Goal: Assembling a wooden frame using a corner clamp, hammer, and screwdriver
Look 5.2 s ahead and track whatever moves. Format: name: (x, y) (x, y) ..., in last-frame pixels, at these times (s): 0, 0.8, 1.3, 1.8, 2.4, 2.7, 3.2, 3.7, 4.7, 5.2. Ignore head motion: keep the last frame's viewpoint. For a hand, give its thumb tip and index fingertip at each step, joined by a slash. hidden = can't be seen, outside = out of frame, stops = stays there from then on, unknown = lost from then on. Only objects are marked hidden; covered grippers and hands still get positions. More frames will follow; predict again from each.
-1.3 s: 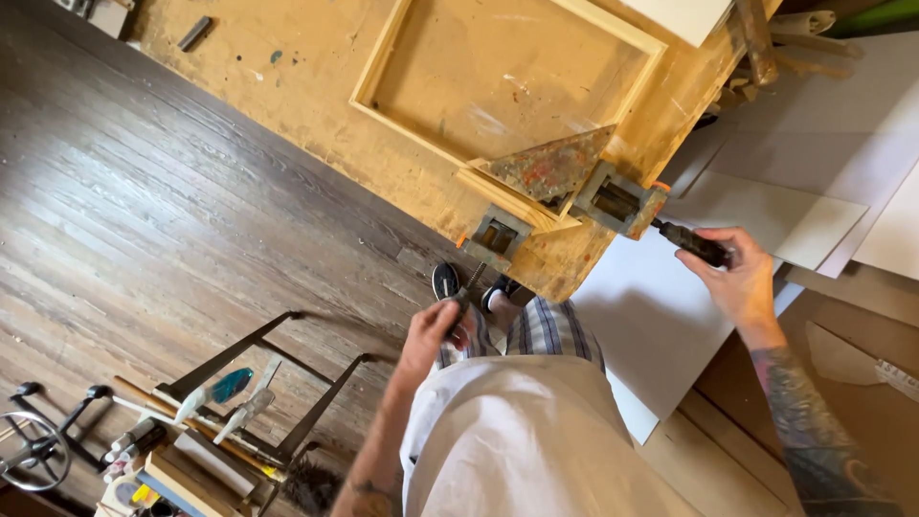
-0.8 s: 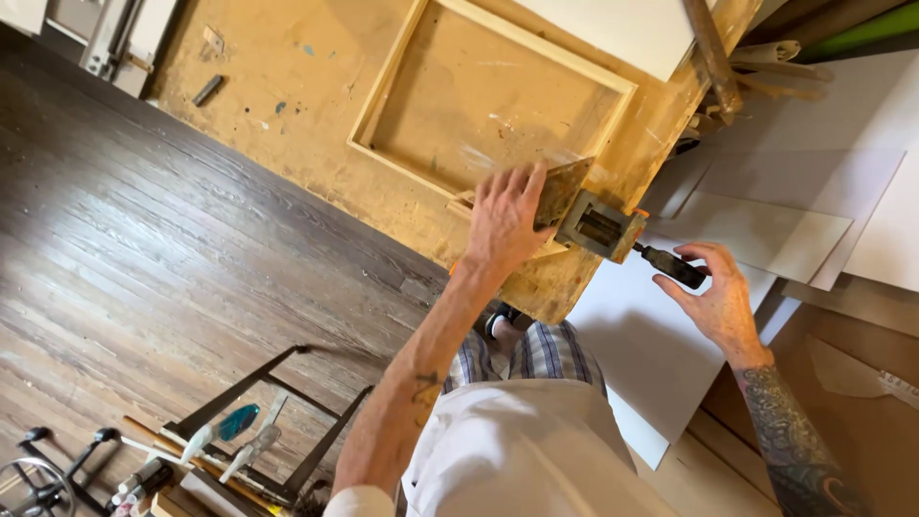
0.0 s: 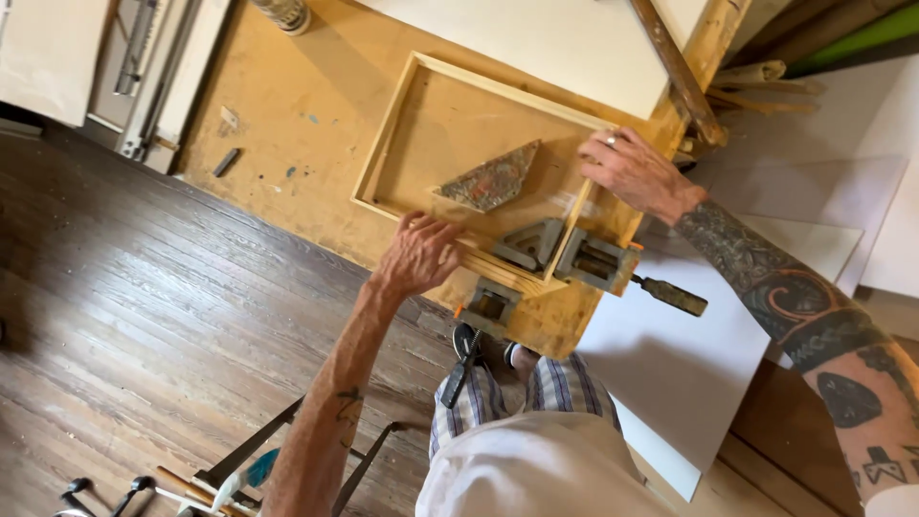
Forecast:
light wooden frame: (488, 165) (373, 414) outside hidden outside outside outside hidden hidden hidden
left hand: (462, 249)/(466, 231) (376, 217)/(399, 120) (172, 356)/(135, 323) outside (140, 482)/(78, 478) outside outside/(71, 504) unknown
right hand: (593, 172)/(587, 168) (585, 237)/(708, 24) unknown

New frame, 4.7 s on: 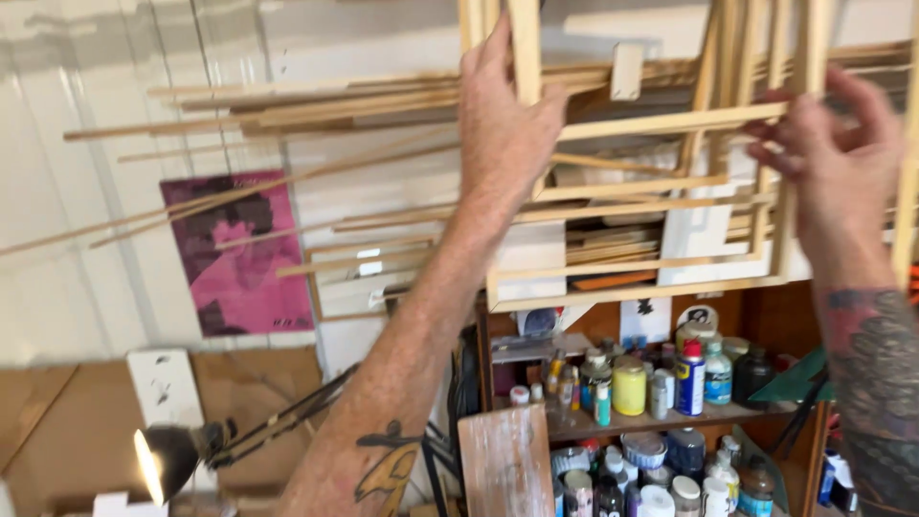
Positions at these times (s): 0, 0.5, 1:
left hand: (552, 91)/(500, 18) outside/(228, 516) unknown

